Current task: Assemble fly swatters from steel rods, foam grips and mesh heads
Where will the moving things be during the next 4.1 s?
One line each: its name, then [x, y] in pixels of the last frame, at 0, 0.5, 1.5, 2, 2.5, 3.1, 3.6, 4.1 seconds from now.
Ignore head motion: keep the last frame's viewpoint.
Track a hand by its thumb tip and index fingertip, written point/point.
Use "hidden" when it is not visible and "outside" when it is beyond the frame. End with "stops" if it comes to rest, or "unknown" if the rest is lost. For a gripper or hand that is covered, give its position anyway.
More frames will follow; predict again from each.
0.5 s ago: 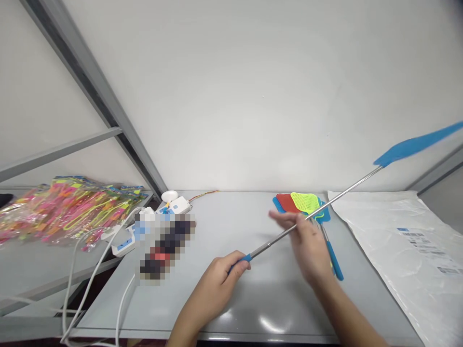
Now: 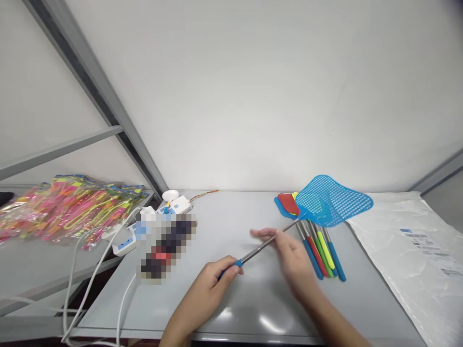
blue telescopic fly swatter: [298, 221] [276, 230] [282, 209] [314, 213] [311, 213] [267, 215] [228, 211] [230, 206]
bunch of colorful fly swatters: [313, 234] [313, 234] [313, 234] [313, 234] [325, 212] [275, 221] [228, 214] [228, 205]
right hand: [286, 223]/[270, 226] [272, 228]/[259, 231] [291, 247]/[287, 236] [321, 238]/[318, 232] [319, 232]/[328, 227] [274, 244]/[278, 221] [254, 224]/[244, 211] [254, 217]/[246, 196]

